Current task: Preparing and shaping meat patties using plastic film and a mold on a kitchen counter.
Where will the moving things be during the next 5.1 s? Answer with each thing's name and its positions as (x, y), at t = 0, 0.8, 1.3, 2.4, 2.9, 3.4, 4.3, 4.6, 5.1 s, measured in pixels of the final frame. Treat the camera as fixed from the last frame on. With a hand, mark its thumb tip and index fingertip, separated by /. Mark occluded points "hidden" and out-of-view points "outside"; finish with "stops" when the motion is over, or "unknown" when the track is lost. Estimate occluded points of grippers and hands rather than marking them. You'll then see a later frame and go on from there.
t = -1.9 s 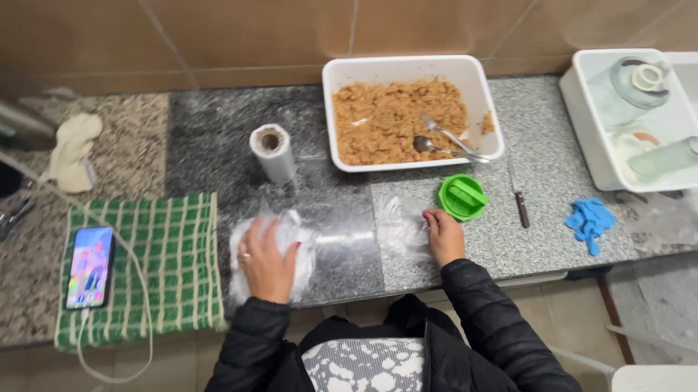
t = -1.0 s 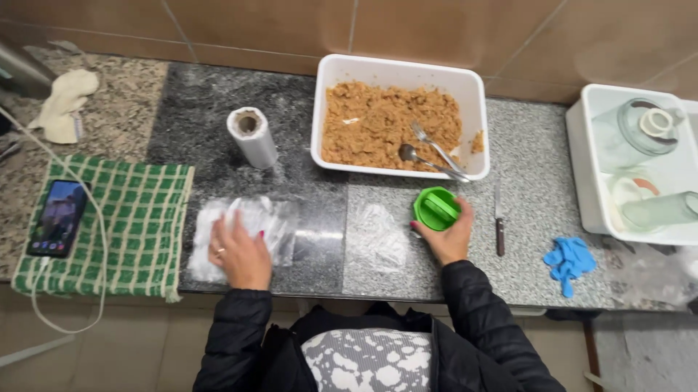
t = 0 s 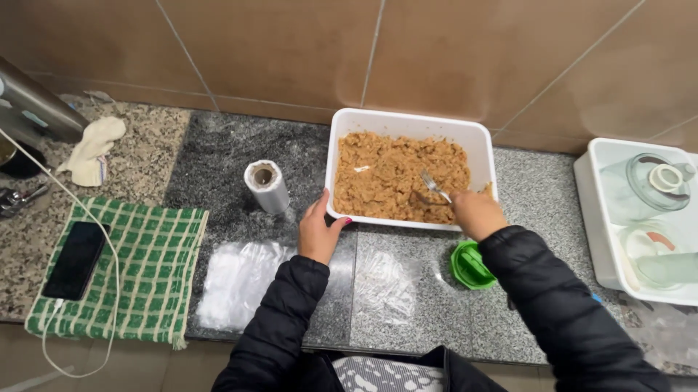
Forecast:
metal spoon: (436, 203) (368, 193) (379, 204) (415, 286) (421, 297) (429, 291) (428, 289) (429, 287) (412, 294)
portion of meat mixture (patty): hidden hidden hidden (395, 280) (399, 284) (408, 276) (407, 274) (408, 273) (392, 291)
left hand: (347, 219)/(324, 189) (346, 217)/(324, 184) (347, 220)/(319, 182) (333, 239)/(341, 213) (380, 306)/(372, 287) (375, 288)/(371, 284) (348, 207)/(358, 193) (336, 227)/(345, 209) (379, 305)/(389, 272)
right hand: (457, 207)/(458, 206) (383, 206)/(376, 197) (380, 206)/(377, 204) (432, 291)/(430, 288) (441, 301)/(432, 301) (447, 302)/(439, 295) (446, 300)/(437, 294) (445, 297)/(437, 291) (428, 308)/(419, 298)

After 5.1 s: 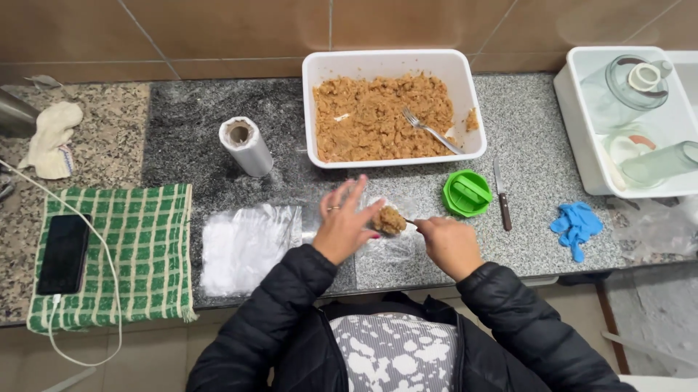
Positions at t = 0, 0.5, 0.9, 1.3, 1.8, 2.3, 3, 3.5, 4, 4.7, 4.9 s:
metal spoon: (409, 221) (407, 229) (397, 222) (412, 222) (422, 229) (441, 189) (409, 155) stops
cream cloth rag: hidden hidden hidden hidden hidden hidden outside outside outside (696, 271) (601, 271)
left hand: (378, 238)/(384, 204) (390, 240)/(390, 223) (403, 250)/(396, 231) (393, 235)/(389, 224) (394, 247)/(394, 224) (393, 250)/(389, 222) (407, 248)/(403, 212) (608, 286)/(623, 266) outside outside (625, 283)/(625, 278)
right hand: (426, 233)/(416, 225) (420, 236)/(420, 237) (405, 230)/(410, 228) (429, 224)/(425, 225) (444, 235)/(435, 231) (468, 205)/(455, 196) (475, 204)/(475, 184) outside outside outside outside/(662, 262)

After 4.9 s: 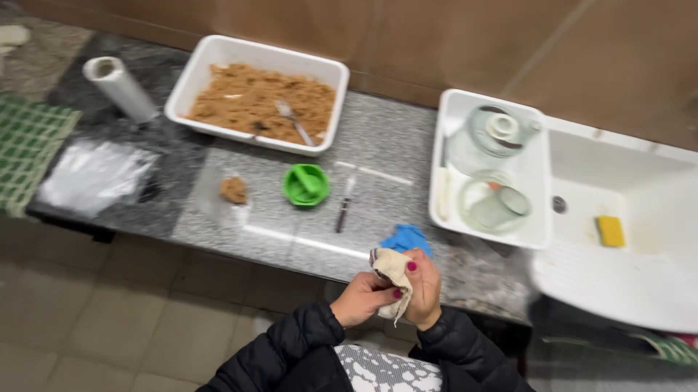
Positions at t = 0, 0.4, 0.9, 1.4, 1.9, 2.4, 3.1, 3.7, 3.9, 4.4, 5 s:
portion of meat mixture (patty): (233, 191) (233, 191) (233, 191) (233, 191) (216, 184) (222, 189) (219, 206) (219, 197) stops
cream cloth rag: (393, 280) (320, 237) (335, 240) (335, 240) (335, 240) (335, 240) (335, 240) (335, 240) (335, 240) (329, 235) (324, 237)
left hand: (397, 290)/(404, 288) (277, 272)/(279, 260) (195, 198)/(190, 182) (198, 203)/(188, 183) (212, 197)/(214, 173) (207, 176)/(209, 167) (196, 216)/(188, 188) (193, 216)/(189, 194) (187, 214)/(184, 191) (291, 231)/(301, 214) (223, 211)/(228, 199)
right hand: (414, 261)/(399, 260) (298, 234)/(308, 223) (263, 194)/(269, 177) (251, 189)/(254, 191) (261, 189)/(267, 188) (206, 215)/(210, 205) (200, 220)/(219, 199) (196, 207)/(198, 191) (216, 194)/(219, 183) (312, 243)/(311, 223) (251, 205)/(248, 196)

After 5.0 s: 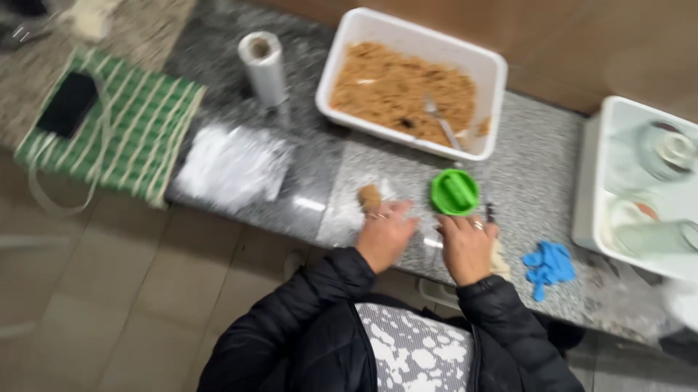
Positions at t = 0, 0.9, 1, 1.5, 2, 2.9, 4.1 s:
green mold ring: (454, 194) (454, 194) (454, 194) (454, 194) (454, 194) (454, 194) (436, 211)
green mold press with handle: (457, 189) (457, 189) (457, 189) (457, 189) (457, 189) (457, 189) (483, 201)
clear plastic film sheet: hidden (270, 196) (296, 229) (359, 217) (360, 218) (365, 194) (370, 185)
left hand: (409, 232)/(415, 220) (268, 212)/(275, 194) (296, 228)/(302, 215) (355, 201)/(355, 203) (347, 199)/(346, 198) (353, 180)/(348, 180) (434, 231)/(438, 177)
right hand: (440, 230)/(438, 219) (317, 194)/(311, 201) (341, 223)/(330, 220) (395, 220)/(390, 221) (395, 225)/(386, 229) (389, 197)/(398, 202) (494, 209)/(504, 208)

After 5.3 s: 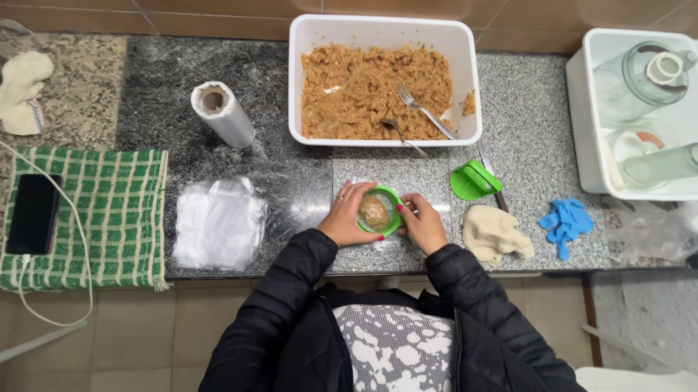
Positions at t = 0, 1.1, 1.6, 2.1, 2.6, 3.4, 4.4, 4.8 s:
green mold ring: (378, 211) (379, 210) (377, 211) (378, 214) (377, 209) (379, 213) (420, 167) (420, 167)
green mold press with handle: (476, 181) (377, 208) (377, 209) (378, 211) (379, 207) (448, 180) (461, 174) (461, 174)
left hand: (380, 239)/(374, 184) (378, 235)/(372, 182) (375, 228)/(367, 177) (372, 232)/(370, 180) (373, 233)/(371, 182) (383, 249)/(387, 187) (350, 180)/(357, 170) (358, 177)/(353, 175)
right hand: (399, 207)/(400, 203) (369, 225)/(382, 219) (365, 226)/(379, 218) (364, 229)/(378, 222) (364, 228)/(376, 223) (440, 193)/(452, 182) (389, 239)/(402, 233) (402, 233)/(415, 229)

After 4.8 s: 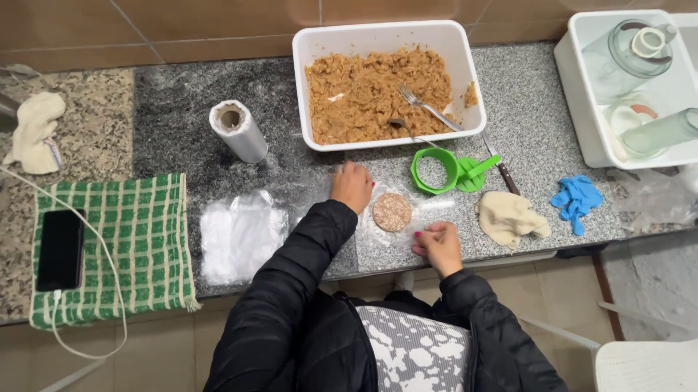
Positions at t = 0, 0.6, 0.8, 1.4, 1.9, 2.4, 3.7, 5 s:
metal spoon: (412, 133) (412, 133) (412, 133) (412, 133) (412, 133) (412, 133) (412, 133) (390, 97)
portion of meat mixture (patty): (392, 212) (268, 215) (163, 191) (144, 107) (151, 113) stops
clear plastic film sheet: (392, 216) (275, 217) (172, 191) (146, 107) (151, 113) stops
clear plastic film sheet: (392, 213) (275, 215) (171, 189) (146, 106) (151, 112) stops
clear plastic film sheet: hidden hidden hidden hidden hidden (250, 228) (364, 216) (367, 210)
left hand: (370, 182)/(365, 181) (234, 217)/(223, 208) (131, 209)/(108, 206) (108, 129)/(92, 128) (192, 176)/(173, 143) (221, 239)/(206, 227) (217, 250)/(213, 248) (322, 164)/(279, 127)
right hand: (419, 232)/(431, 228) (315, 203)/(326, 191) (209, 159)/(210, 145) (171, 78)/(176, 74) (205, 109)/(205, 105) (264, 223)/(271, 204) (380, 199)/(383, 193) (400, 105)/(402, 101)

